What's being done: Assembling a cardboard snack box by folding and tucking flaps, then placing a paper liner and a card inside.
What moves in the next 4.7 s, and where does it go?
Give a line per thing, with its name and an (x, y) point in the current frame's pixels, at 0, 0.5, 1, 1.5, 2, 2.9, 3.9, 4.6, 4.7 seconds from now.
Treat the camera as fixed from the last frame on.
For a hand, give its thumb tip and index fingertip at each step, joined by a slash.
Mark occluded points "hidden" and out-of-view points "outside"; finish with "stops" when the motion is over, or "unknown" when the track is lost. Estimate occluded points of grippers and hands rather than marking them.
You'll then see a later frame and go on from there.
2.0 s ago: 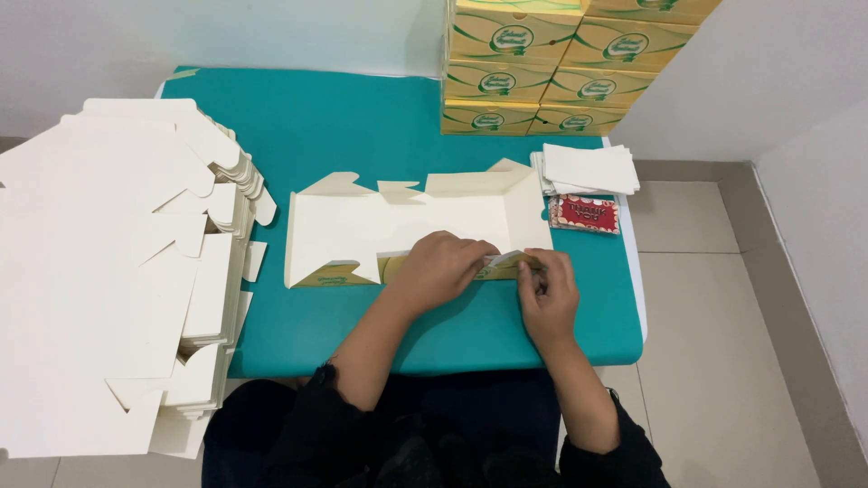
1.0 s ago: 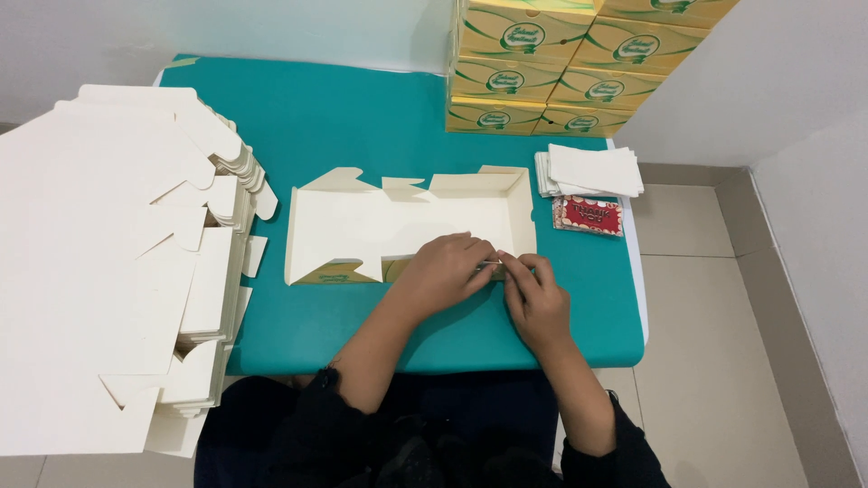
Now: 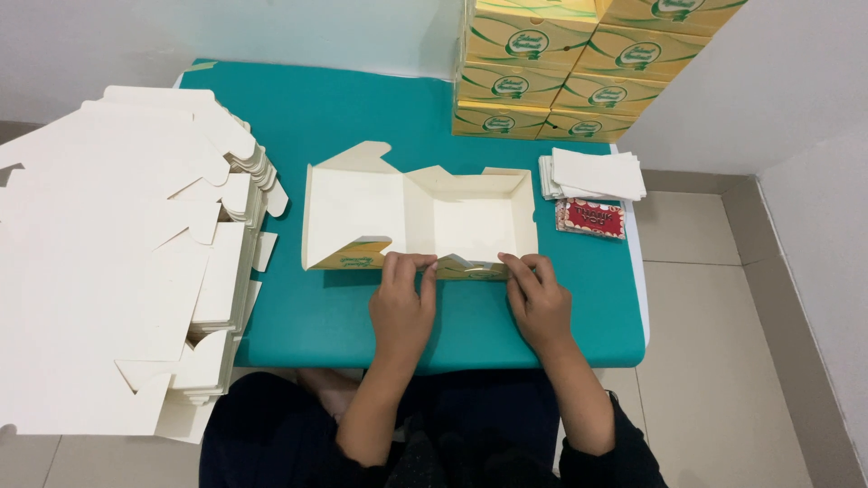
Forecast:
yellow cardboard snack box: (429, 220) (440, 211) (445, 206) (453, 214) (450, 220) (469, 197) (489, 199) stops
left hand: (429, 265)/(432, 264) (462, 269)/(467, 268) (470, 270)/(478, 263) (461, 288)/(463, 287) (405, 268)/(402, 243) (432, 273)/(434, 269) (445, 272)/(440, 266) stops
right hand: (516, 267)/(501, 256) (516, 269)/(501, 260) (516, 270)/(502, 259) (555, 267)/(550, 246) (514, 285)/(496, 276) (472, 266)/(466, 258) (490, 257)/(490, 254) (474, 266)/(468, 257) (471, 268)/(463, 257)

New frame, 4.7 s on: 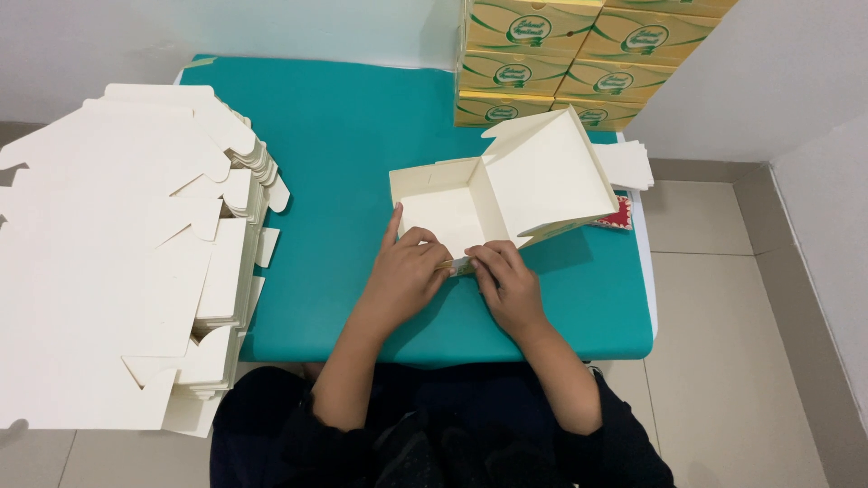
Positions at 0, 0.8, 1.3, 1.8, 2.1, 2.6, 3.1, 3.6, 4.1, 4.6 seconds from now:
yellow cardboard snack box: (495, 194) (489, 192) (493, 195) (489, 192) (490, 191) (489, 190) (463, 219) (458, 222) stops
white paper liner: (627, 163) (627, 163) (627, 163) (627, 163) (627, 163) (627, 163) (627, 163) (627, 163) (606, 161) (613, 146)
left hand: (453, 269)/(444, 264) (428, 253)/(421, 259) (436, 266)/(434, 266) (440, 261)/(441, 254) (442, 266)/(443, 259) (449, 267)/(447, 264) (375, 220)/(363, 190) (409, 245)/(403, 213) (407, 242)/(403, 214) (402, 246)/(399, 217)
right hand: (474, 261)/(466, 250) (468, 265)/(457, 250) (467, 268)/(457, 253) (470, 268)/(460, 254) (470, 267)/(461, 253) (468, 268)/(457, 253) (507, 255)/(496, 256) (560, 202)/(559, 196) (568, 168)/(568, 160) (641, 166)/(629, 154)

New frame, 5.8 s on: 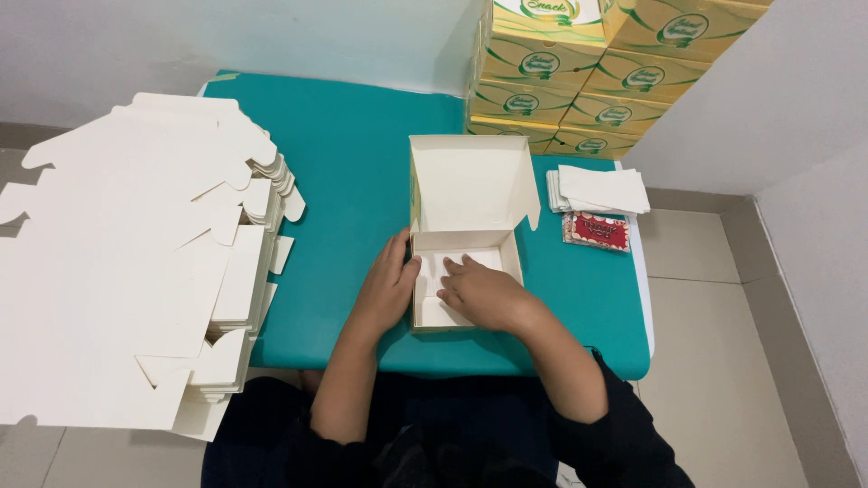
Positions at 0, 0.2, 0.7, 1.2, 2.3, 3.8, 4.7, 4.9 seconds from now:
yellow cardboard snack box: (469, 237) (470, 237) (479, 248) (460, 236) (469, 239) (495, 223) (493, 231) (478, 209)
red thank-you card: (598, 230) (598, 230) (598, 230) (610, 228) (491, 230) stops
left hand: (414, 257)/(414, 228) (417, 257)/(415, 228) (419, 259)/(423, 236) (407, 254)/(409, 229) (409, 256)/(411, 222) (454, 219)/(445, 165) (439, 227)/(444, 164) (429, 212)/(433, 154)
right hand: (444, 292)/(444, 280) (457, 288)/(452, 279) (614, 239)/(602, 238) (604, 249)/(596, 237) (523, 278)/(499, 270) (552, 214)/(547, 160) (543, 225)/(538, 166) (525, 220)/(527, 173)

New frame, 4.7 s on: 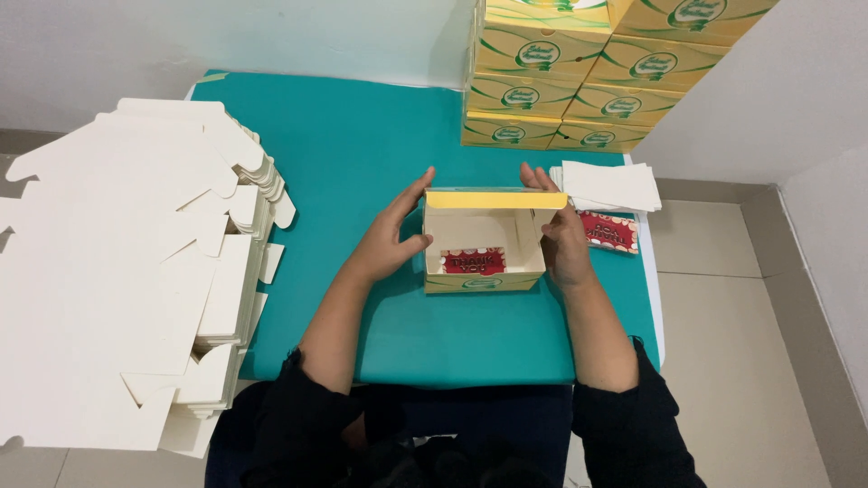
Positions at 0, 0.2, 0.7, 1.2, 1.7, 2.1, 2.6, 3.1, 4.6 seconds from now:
yellow cardboard snack box: (487, 241) (471, 219) (468, 215) (472, 213) (476, 208) stops
left hand: (430, 239)/(433, 172) (419, 223)/(421, 162) (411, 209)/(418, 161) (419, 213)/(425, 167) (439, 233)/(434, 177) (443, 240)/(436, 184) (443, 240)/(436, 183) (444, 242)/(435, 186) (438, 229)/(417, 173)
right hand: (540, 234)/(534, 171) (522, 228)/(521, 179) (520, 223)/(520, 175) (522, 219)/(522, 174) (540, 221)/(524, 176) (519, 238)/(501, 200) (521, 237)/(507, 191) (521, 235)/(507, 192) (526, 238)/(521, 177)

